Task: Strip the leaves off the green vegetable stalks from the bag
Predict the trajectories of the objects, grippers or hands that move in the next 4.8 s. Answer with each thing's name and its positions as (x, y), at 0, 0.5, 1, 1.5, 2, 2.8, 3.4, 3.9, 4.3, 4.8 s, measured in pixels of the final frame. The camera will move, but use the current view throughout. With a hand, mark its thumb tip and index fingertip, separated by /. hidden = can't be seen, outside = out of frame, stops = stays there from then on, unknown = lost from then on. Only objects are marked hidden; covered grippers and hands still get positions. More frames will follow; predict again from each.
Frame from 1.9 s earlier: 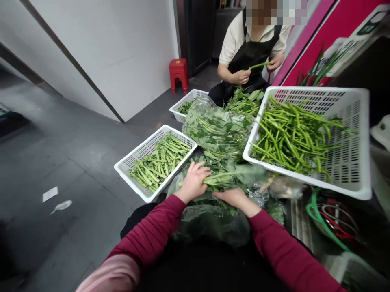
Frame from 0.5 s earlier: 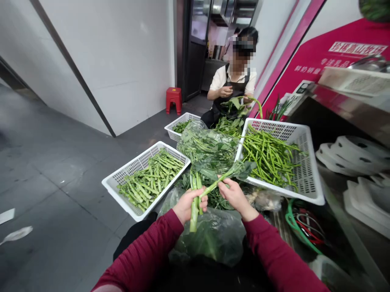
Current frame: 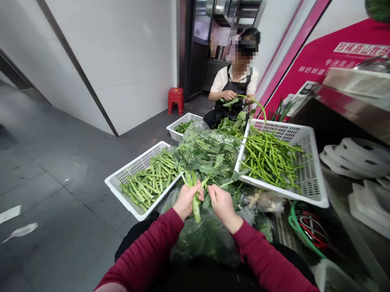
bunch of leafy green stalks: (196, 191) (194, 186) (196, 186) (200, 183) (196, 192) (199, 192) (164, 160) (202, 195) (207, 206) (196, 189)
left hand: (203, 185)/(202, 186) (199, 181)/(198, 182) (206, 186)/(203, 185) (207, 196)/(208, 195) (203, 187)/(203, 188) (212, 197)/(210, 198) (177, 163)/(176, 164) (211, 199)/(209, 190) (215, 202)/(215, 202) (204, 189)/(201, 188)
right hand: (209, 193)/(208, 200) (218, 171)/(217, 172) (207, 190)/(209, 193) (224, 173)/(225, 182) (227, 169)/(225, 175) (223, 187)/(224, 186) unknown

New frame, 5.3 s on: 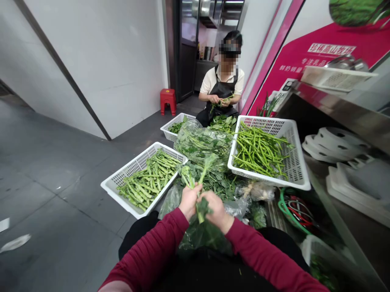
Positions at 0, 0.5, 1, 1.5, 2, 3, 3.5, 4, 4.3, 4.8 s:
bunch of leafy green stalks: (196, 183) (197, 190) (200, 197) (202, 202) (198, 192) (202, 202) (157, 165) (208, 204) (218, 200) (197, 186)
left hand: (202, 184)/(200, 185) (204, 187)/(204, 189) (207, 190)/(211, 195) (208, 195)/(212, 204) (205, 188)/(204, 193) (213, 204)/(210, 209) (170, 162)/(169, 163) (218, 204)/(219, 200) (224, 206)/(222, 204) (204, 186)/(202, 183)
right hand: (203, 198)/(202, 198) (219, 168)/(219, 168) (216, 175)/(217, 179) (221, 178)/(217, 176) (216, 190)/(215, 176) (230, 187)/(229, 186) unknown

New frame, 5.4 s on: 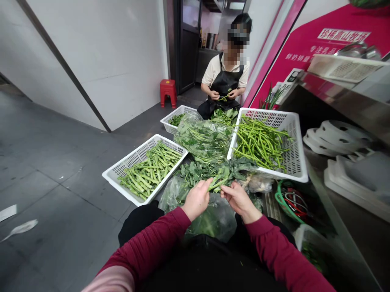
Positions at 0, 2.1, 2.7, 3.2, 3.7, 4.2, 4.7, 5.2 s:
bunch of leafy green stalks: hidden hidden (209, 215) (208, 211) (216, 192) (222, 204) (212, 171) (209, 169)
translucent plastic bag of greens: (204, 217) (201, 219) (202, 223) (201, 225) (200, 220) stops
right hand: (222, 185)/(225, 184) (222, 213)/(213, 206) (236, 229)/(234, 231) (238, 237)/(236, 236) (235, 233)/(228, 227) (217, 202)/(213, 202) (209, 176)/(209, 176) (212, 168)/(213, 171)

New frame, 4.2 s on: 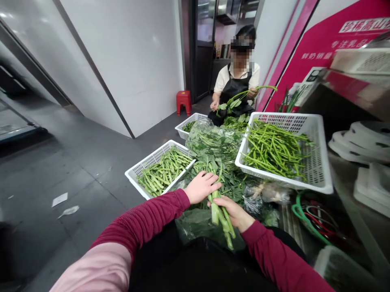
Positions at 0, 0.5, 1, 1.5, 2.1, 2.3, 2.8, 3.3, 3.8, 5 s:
bunch of leafy green stalks: (217, 203) (213, 173) (212, 171) (209, 172) (205, 171) (205, 170) (203, 167) (212, 167) (204, 165) (207, 171)
left hand: (214, 192)/(222, 185) (219, 190)/(221, 190) (219, 190)/(219, 189) (215, 183)/(214, 181) (213, 179)/(211, 179) (213, 180)/(210, 179) (209, 175)/(208, 175) (209, 183)/(207, 175) (210, 179)/(207, 178) (212, 179)/(213, 182)
right hand: (213, 200)/(210, 200) (210, 177)/(211, 178) (214, 170)/(216, 174) (218, 168)/(221, 167) (227, 163)/(228, 167) (224, 167)/(226, 169) (217, 175)/(216, 174) (222, 166)/(227, 167) (225, 165)/(222, 168) (229, 164)/(226, 163)

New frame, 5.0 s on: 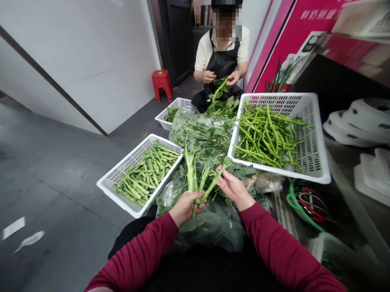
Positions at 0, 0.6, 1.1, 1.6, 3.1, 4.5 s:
bunch of leafy green stalks: (196, 182) (155, 170) (175, 173) (197, 177) (188, 172) (202, 179)
left hand: (204, 194)/(205, 194) (170, 175)/(169, 178) unknown
right hand: (223, 171)/(220, 168) (211, 181)/(211, 184) (216, 178)/(217, 178) (210, 174)/(210, 177) (212, 181)/(214, 174) (220, 166)/(218, 165)

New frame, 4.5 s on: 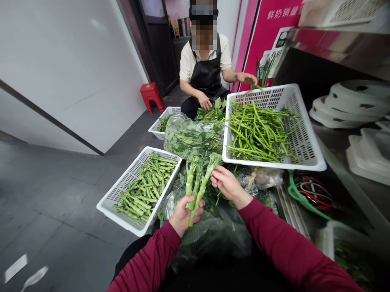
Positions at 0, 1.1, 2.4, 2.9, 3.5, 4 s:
bunch of leafy green stalks: (196, 188) (195, 183) (197, 182) (192, 182) (141, 171) (167, 173)
left hand: (194, 198)/(199, 201) (205, 200)/(201, 195) (204, 203)/(201, 200) (202, 203)/(197, 198) (160, 174)/(161, 174) (176, 182)/(175, 183)
right hand: (213, 173)/(211, 171) (212, 179)/(216, 185) (219, 181)/(221, 180) (221, 171)/(223, 175) (202, 192)/(204, 197) (214, 190)/(212, 188)

